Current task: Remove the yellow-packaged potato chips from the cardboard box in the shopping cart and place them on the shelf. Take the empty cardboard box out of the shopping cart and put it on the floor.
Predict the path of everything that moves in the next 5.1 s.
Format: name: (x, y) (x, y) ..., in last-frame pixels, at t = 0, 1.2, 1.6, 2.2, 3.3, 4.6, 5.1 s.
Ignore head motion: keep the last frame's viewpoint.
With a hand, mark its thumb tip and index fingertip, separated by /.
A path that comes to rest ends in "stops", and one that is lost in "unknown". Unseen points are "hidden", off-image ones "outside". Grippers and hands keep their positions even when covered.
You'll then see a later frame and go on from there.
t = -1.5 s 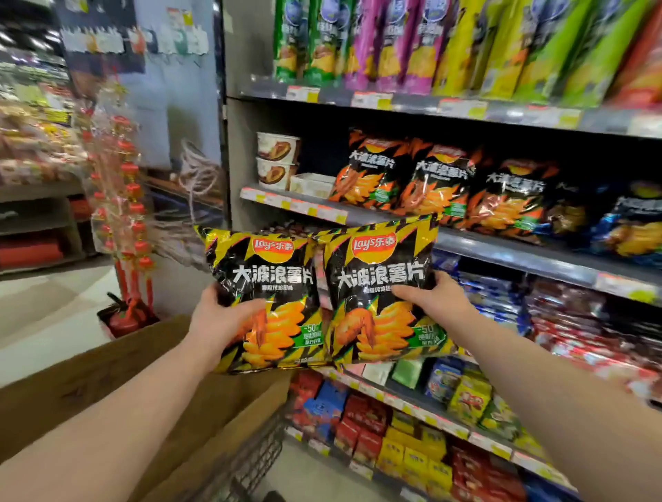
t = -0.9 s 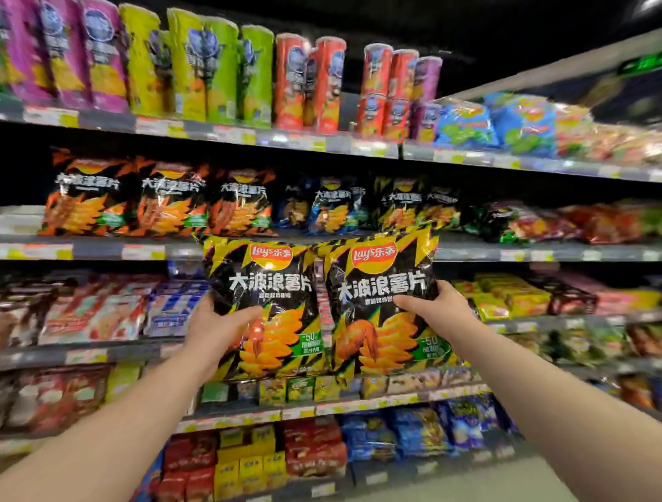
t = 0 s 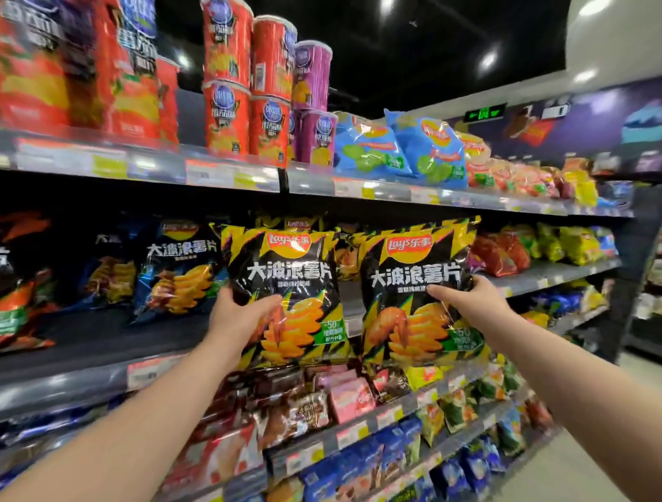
yellow and black Lay's chip bag: (288, 297) (338, 259) (344, 259) (345, 267) (349, 259) hidden hidden
yellow and black Lay's chip bag: (418, 295) (364, 257) (372, 255) (381, 250) hidden hidden hidden
left hand: (279, 295)/(250, 283) (319, 261)/(302, 251) (331, 260)/(306, 249) (336, 266)/(295, 260) (233, 332)/(180, 313) unknown
right hand: (425, 285)/(449, 284) (370, 252)/(375, 248) (372, 243)/(389, 221) (352, 272)/(356, 240) (261, 307)/(243, 276) unknown

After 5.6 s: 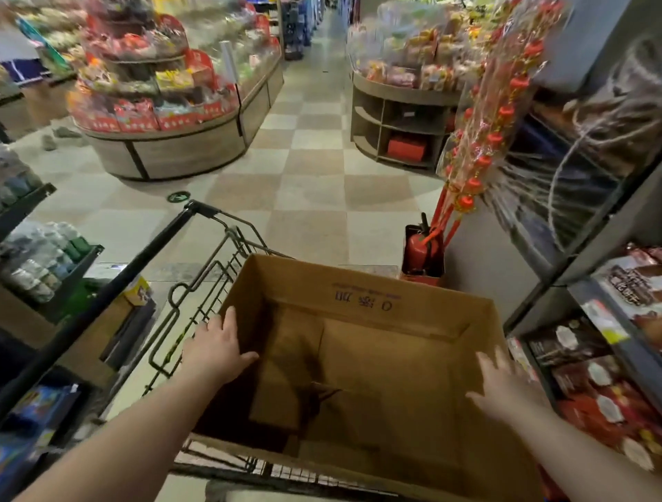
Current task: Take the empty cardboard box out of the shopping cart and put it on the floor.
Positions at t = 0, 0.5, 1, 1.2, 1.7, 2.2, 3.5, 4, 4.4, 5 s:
open brown cardboard box: (357, 383) (348, 378) (354, 372) (359, 369) (406, 374) (413, 459) hidden hidden hidden hidden
left hand: (259, 348)/(227, 300) (249, 317)/(219, 318) (255, 299)/(225, 308) (249, 295)/(218, 303) (249, 275)/(211, 290) (274, 263)/(246, 263) unknown
right hand: (462, 385)/(479, 344) (477, 370)/(515, 353) (483, 359)/(513, 352) (493, 352)/(526, 345) (599, 339)/(640, 335) outside unknown

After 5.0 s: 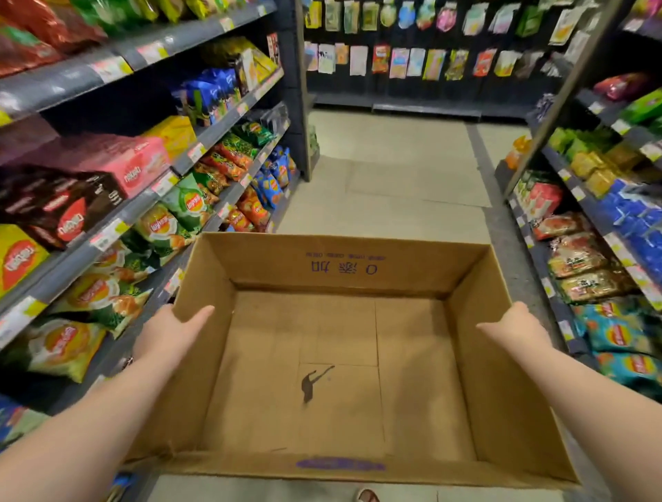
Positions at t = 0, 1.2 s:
open brown cardboard box: (344, 360) (336, 296)
left hand: (209, 301)/(175, 311) (283, 274)/(269, 278)
right hand: (475, 322)/(512, 312) (400, 294)/(418, 293)

